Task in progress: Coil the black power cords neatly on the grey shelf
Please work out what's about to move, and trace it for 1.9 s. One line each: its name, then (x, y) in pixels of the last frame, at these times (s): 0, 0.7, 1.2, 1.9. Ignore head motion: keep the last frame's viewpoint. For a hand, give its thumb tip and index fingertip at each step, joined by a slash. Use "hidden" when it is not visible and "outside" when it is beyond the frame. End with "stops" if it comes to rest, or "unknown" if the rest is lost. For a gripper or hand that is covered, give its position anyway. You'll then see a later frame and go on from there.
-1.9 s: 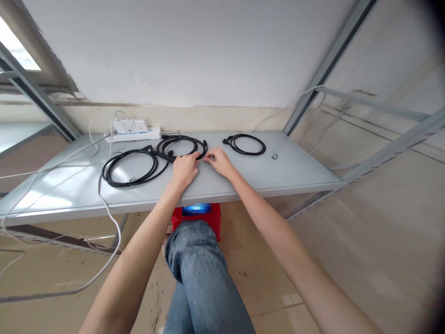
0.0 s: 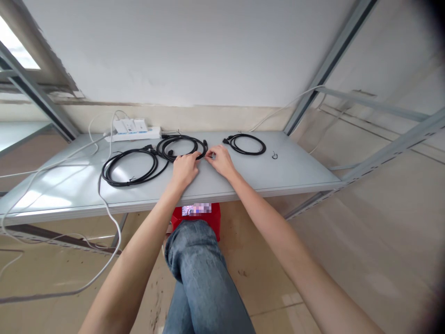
small black twist tie: (205, 157) (203, 156) (202, 157) (225, 145)
right hand: (207, 157)/(205, 159) (204, 153)/(203, 155) (203, 157)/(201, 159) (227, 145)/(226, 147)

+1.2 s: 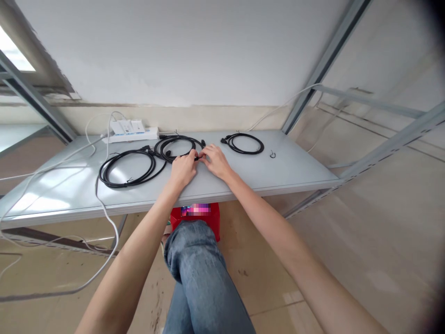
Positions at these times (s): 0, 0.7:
small black twist tie: (200, 157) (223, 144)
right hand: (201, 157)/(198, 159) (225, 144)/(224, 146)

